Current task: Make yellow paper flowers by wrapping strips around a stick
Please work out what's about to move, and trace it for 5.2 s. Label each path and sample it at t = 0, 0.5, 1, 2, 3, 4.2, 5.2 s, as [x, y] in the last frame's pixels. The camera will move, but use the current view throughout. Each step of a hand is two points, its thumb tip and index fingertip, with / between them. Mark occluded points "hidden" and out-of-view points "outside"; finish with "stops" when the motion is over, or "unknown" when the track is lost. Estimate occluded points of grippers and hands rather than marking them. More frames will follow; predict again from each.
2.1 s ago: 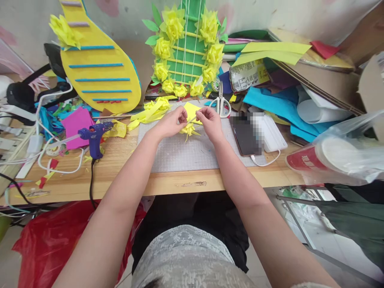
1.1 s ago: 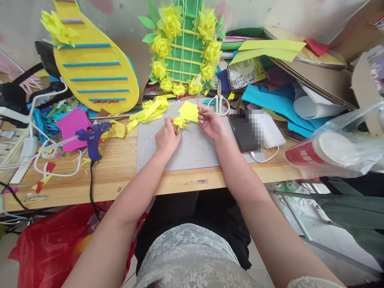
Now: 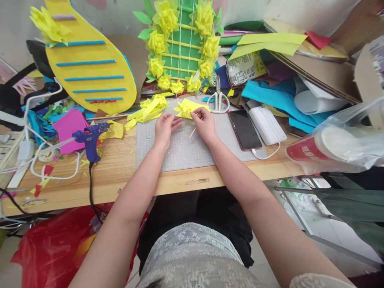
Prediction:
yellow paper flower: [184, 110] [182, 111] [182, 110] [181, 117] [181, 119] [175, 107] [180, 107]
thin wooden stick: [194, 130] [192, 132] [192, 133] [191, 136] [173, 119] [175, 116] [177, 116]
left hand: [173, 115]/[173, 116] [177, 117]/[175, 116] [172, 114]/[173, 113] [175, 117]/[175, 113] [178, 118]/[173, 117] [171, 113]/[163, 104] [178, 114]/[171, 105]
right hand: [190, 113]/[193, 116] [187, 117]/[189, 119] [185, 117]/[188, 120] [185, 121]/[187, 122] [184, 127]/[184, 128] [182, 117]/[187, 114] [183, 113]/[192, 118]

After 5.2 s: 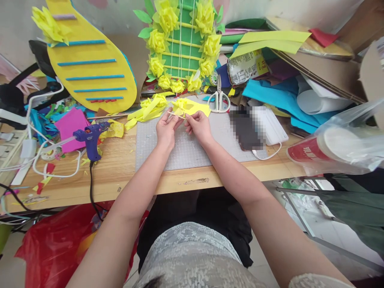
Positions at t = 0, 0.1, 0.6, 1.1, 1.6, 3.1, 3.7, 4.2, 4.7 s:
yellow paper flower: [180, 106] [180, 106] [176, 104] [174, 106] [172, 109] [173, 110] [173, 112] stops
left hand: [178, 114]/[171, 104] [177, 114]/[171, 105] [173, 113]/[168, 108] [171, 114]/[163, 114] [171, 112]/[163, 117] [171, 116]/[166, 115] [169, 114]/[158, 116] [170, 113]/[157, 119] [170, 112]/[162, 119]
right hand: [184, 112]/[192, 117] [182, 113]/[191, 118] [177, 118]/[184, 123] [176, 119]/[181, 124] [176, 120]/[181, 127] [178, 119]/[185, 123] [180, 120]/[183, 124] stops

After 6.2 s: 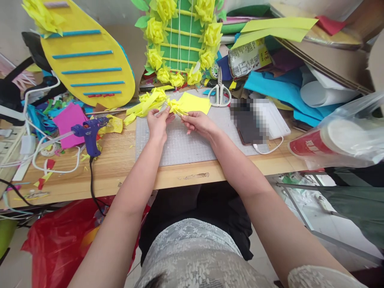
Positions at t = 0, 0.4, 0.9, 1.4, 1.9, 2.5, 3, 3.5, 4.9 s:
yellow paper flower: [174, 106] [173, 106] [173, 110] [167, 108] [168, 109] [174, 109] [175, 103] [179, 101] [173, 99]
thin wooden stick: [179, 114] [180, 113] [179, 111] [181, 112] [178, 103] [176, 104] [181, 95] [181, 95] [176, 99]
left hand: [168, 105]/[157, 108] [166, 101]/[166, 106] [170, 104]/[167, 107] [163, 104]/[162, 105] [167, 103]/[165, 105] [170, 101]/[173, 105] [167, 103]/[171, 102] [173, 105]/[164, 100] [169, 107]/[165, 101]
right hand: [177, 116]/[181, 122] [177, 117]/[184, 120] [177, 120]/[184, 120] [183, 115]/[187, 116] [185, 108]/[189, 111] [183, 112]/[186, 114] [188, 104]/[190, 107] [188, 103]/[191, 107] [185, 107]/[188, 112]

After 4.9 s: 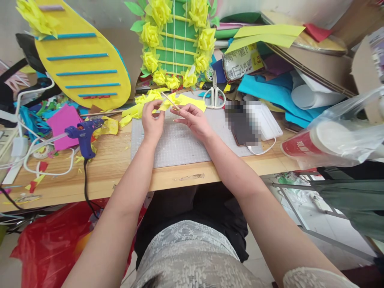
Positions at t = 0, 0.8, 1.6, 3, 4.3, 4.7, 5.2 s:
thin wooden stick: [171, 102] [170, 108] [170, 111] stops
right hand: [180, 110]/[183, 115] [179, 114]/[182, 116] [179, 117]/[184, 117] [176, 114]/[182, 117] [172, 117]/[179, 119] [173, 114]/[179, 117] [172, 111]/[176, 123]

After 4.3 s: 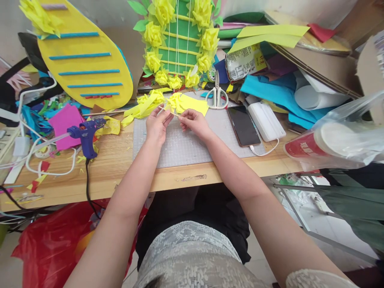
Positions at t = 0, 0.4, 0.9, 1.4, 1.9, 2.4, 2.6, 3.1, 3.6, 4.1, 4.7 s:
left hand: [169, 110]/[163, 106] [168, 109]/[162, 104] [166, 109]/[158, 110] [166, 108]/[157, 113] [166, 110]/[159, 110] [167, 110]/[154, 112] [167, 111]/[156, 113] [168, 110]/[155, 111] stops
right hand: [175, 117]/[182, 119] [176, 114]/[182, 117] [175, 111]/[178, 123] [173, 116]/[179, 121] [175, 118]/[178, 126] [175, 119]/[178, 122] [176, 118]/[177, 124] [176, 120]/[177, 127] [177, 117]/[180, 119] [176, 120]/[179, 123] [177, 120]/[181, 124]

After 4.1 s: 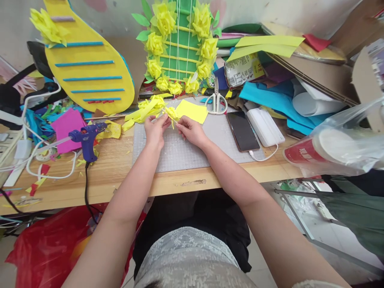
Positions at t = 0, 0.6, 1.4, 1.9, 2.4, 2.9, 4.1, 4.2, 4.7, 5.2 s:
left hand: [166, 113]/[155, 116] [166, 114]/[156, 115] [166, 117]/[156, 116] [166, 116]/[157, 117] [167, 116]/[159, 116] [172, 119]/[159, 115] [166, 116]/[153, 116] stops

